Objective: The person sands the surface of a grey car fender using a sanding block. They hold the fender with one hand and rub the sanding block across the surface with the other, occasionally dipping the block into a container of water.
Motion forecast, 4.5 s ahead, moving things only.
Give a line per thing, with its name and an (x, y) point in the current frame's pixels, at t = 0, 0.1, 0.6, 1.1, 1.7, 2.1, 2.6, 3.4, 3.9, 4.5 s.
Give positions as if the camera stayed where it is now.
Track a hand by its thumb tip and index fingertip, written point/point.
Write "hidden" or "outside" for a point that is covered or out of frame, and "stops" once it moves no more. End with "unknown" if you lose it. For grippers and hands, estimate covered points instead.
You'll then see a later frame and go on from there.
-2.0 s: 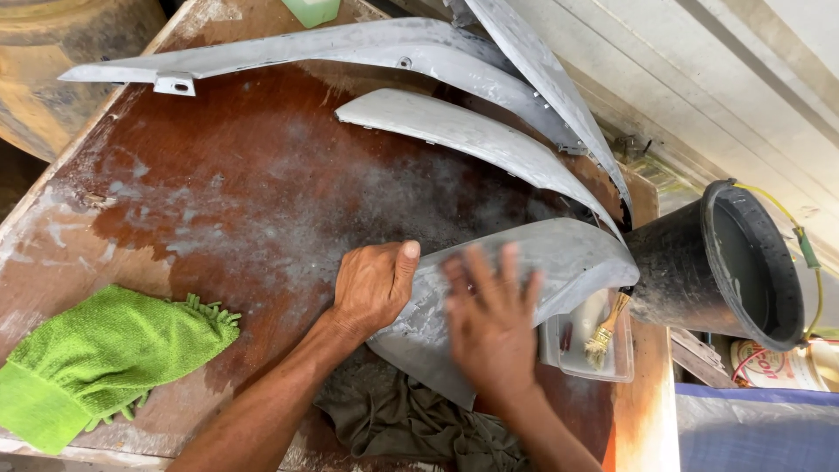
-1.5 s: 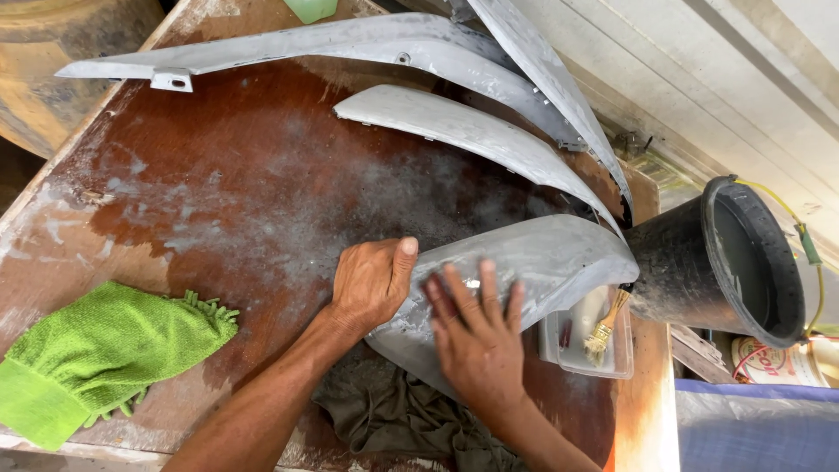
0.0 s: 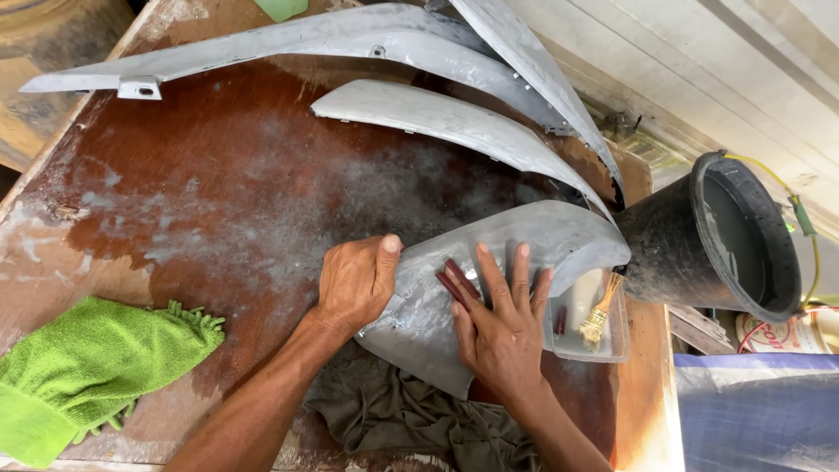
dark red sanding block: (460, 285) (457, 289) (453, 294) (446, 298) (440, 299) (425, 308) (431, 309) (442, 304) (450, 324) (461, 331)
right hand: (458, 303)/(454, 275) (454, 312)/(450, 278) (450, 316)/(446, 283) (445, 320)/(436, 286) (440, 322)/(431, 290) (424, 330)/(413, 291) (427, 326)/(418, 288) (438, 325)/(432, 289) (448, 345)/(441, 313) (462, 344)/(453, 318)

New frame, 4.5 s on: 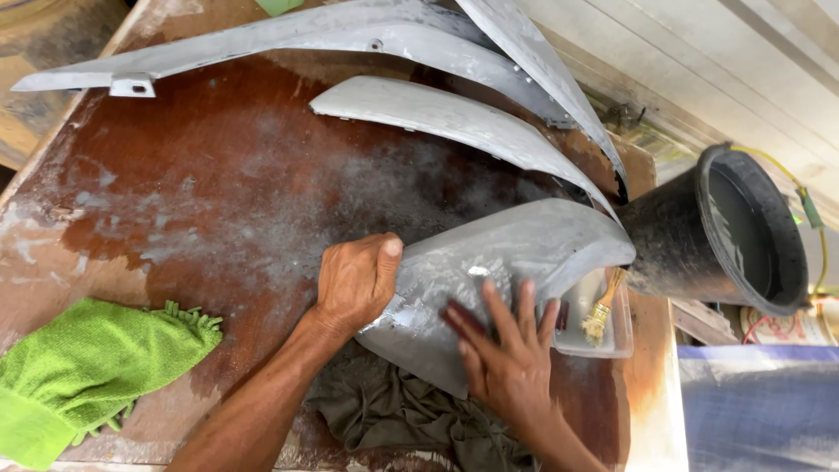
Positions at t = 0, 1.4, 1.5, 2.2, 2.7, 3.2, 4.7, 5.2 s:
dark red sanding block: (464, 324) (497, 315) (506, 300) (483, 320) (489, 297) (501, 282) (477, 288) (472, 268)
left hand: (393, 238)/(380, 277) (390, 237)/(393, 261) (390, 238)/(394, 257) (391, 237)/(389, 268) (391, 238)/(380, 274) (392, 238)/(381, 274) (393, 238)/(375, 281) (391, 242)/(385, 270)
right hand: (466, 337)/(456, 310) (497, 327)/(485, 301) (503, 316)/(496, 287) (483, 332)/(475, 305) (486, 306)/(478, 282) (499, 289)/(489, 269) (473, 303)/(471, 282) (468, 287)/(457, 259)

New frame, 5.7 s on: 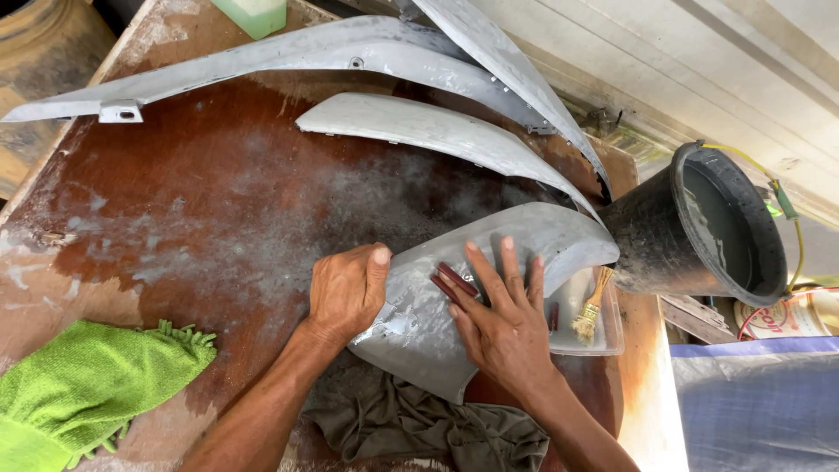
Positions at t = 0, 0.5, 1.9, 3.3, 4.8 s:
wide grey fender panel: (471, 281) (473, 282) (474, 284) (473, 285) (436, 264)
dark red sanding block: (456, 285) (455, 291) (438, 294) (445, 300) (511, 269)
left hand: (382, 249)/(371, 287) (383, 248)/(373, 284) (383, 250)/(375, 283) (383, 252)/(371, 289) (449, 280)/(432, 231)
right hand: (456, 305)/(447, 274) (457, 313)/(445, 281) (437, 316)/(426, 283) (443, 320)/(436, 288) (506, 284)/(498, 258)

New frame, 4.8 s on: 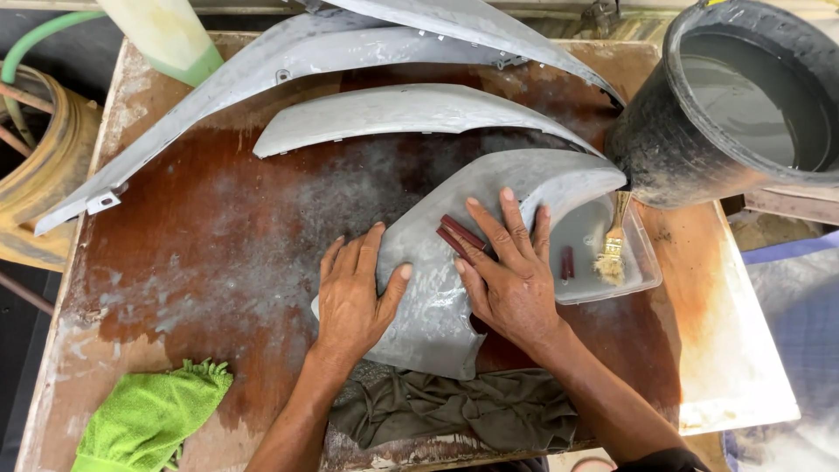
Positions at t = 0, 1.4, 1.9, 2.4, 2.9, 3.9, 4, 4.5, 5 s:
wide grey fender panel: (443, 243) (448, 242) (438, 242) (438, 242) (438, 242) (454, 250) (449, 251) (447, 256) (449, 259)
dark red sanding block: (463, 239) (452, 308) (582, 232) hidden hidden (482, 246) (460, 281) (456, 298) (503, 227)
left hand: (408, 268)/(380, 225) (410, 271)/(404, 230) (580, 324)/(582, 287) (569, 237)/(562, 224) (560, 257)/(552, 234) (407, 237)/(400, 208) (403, 237)/(399, 214) (391, 240)/(390, 223) (395, 242)/(390, 223)
right hand: (461, 256)/(447, 232) (454, 332)/(441, 301) (580, 243)/(579, 235) (578, 246)/(564, 226) (587, 250)/(583, 241) (478, 263)/(470, 235) (454, 301)/(447, 274) (445, 324)/(440, 291) (490, 239)/(491, 233)

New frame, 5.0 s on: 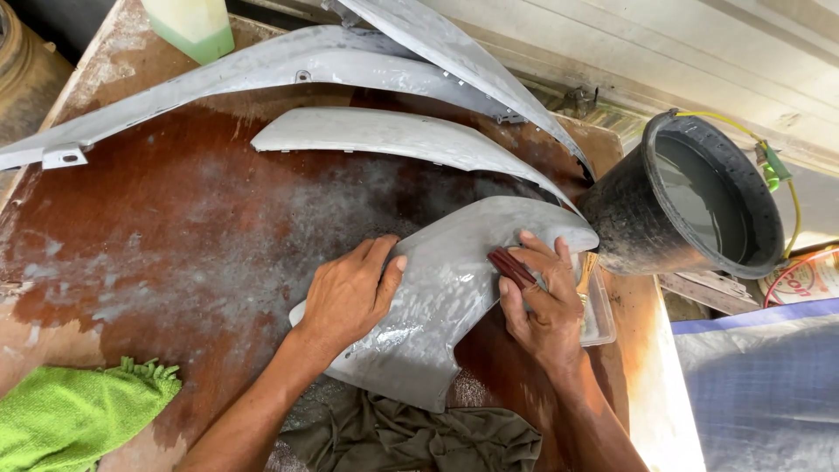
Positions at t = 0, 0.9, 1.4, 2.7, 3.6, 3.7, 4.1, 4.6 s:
dark red sanding block: (513, 269) (475, 272) (456, 293) (467, 247) (463, 240) (482, 226) (477, 221) (483, 216)
right hand: (500, 277)/(498, 272) (465, 294)/(460, 252) (447, 312)/(438, 284) (459, 263)/(456, 246) (458, 258)/(456, 256) (477, 237)/(475, 242) (472, 236)/(473, 247) (479, 229)/(481, 244)

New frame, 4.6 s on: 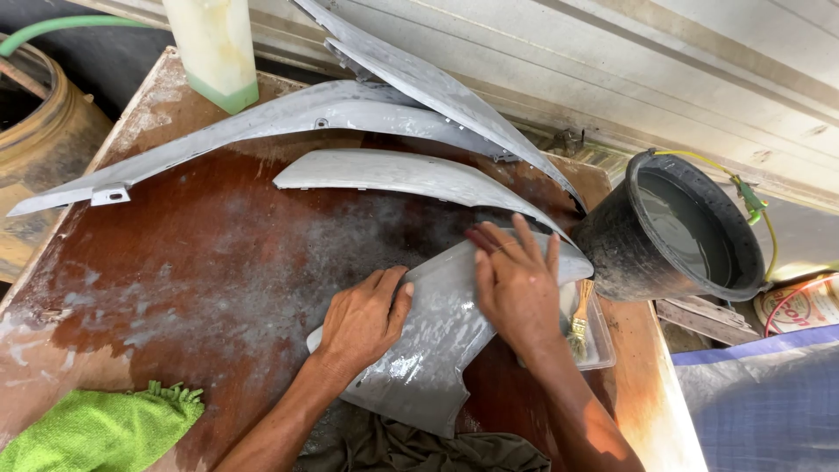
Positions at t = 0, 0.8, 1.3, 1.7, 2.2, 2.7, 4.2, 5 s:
dark red sanding block: (484, 243) (458, 259) (461, 256) (454, 263) (484, 255) (470, 275) (514, 267) (498, 315)
right hand: (481, 254)/(482, 269) (455, 272)/(457, 278) (456, 273)/(460, 287) (450, 279)/(456, 291) (477, 266)/(475, 283) (464, 288)/(462, 293) (510, 276)/(499, 269) (495, 325)/(483, 316)

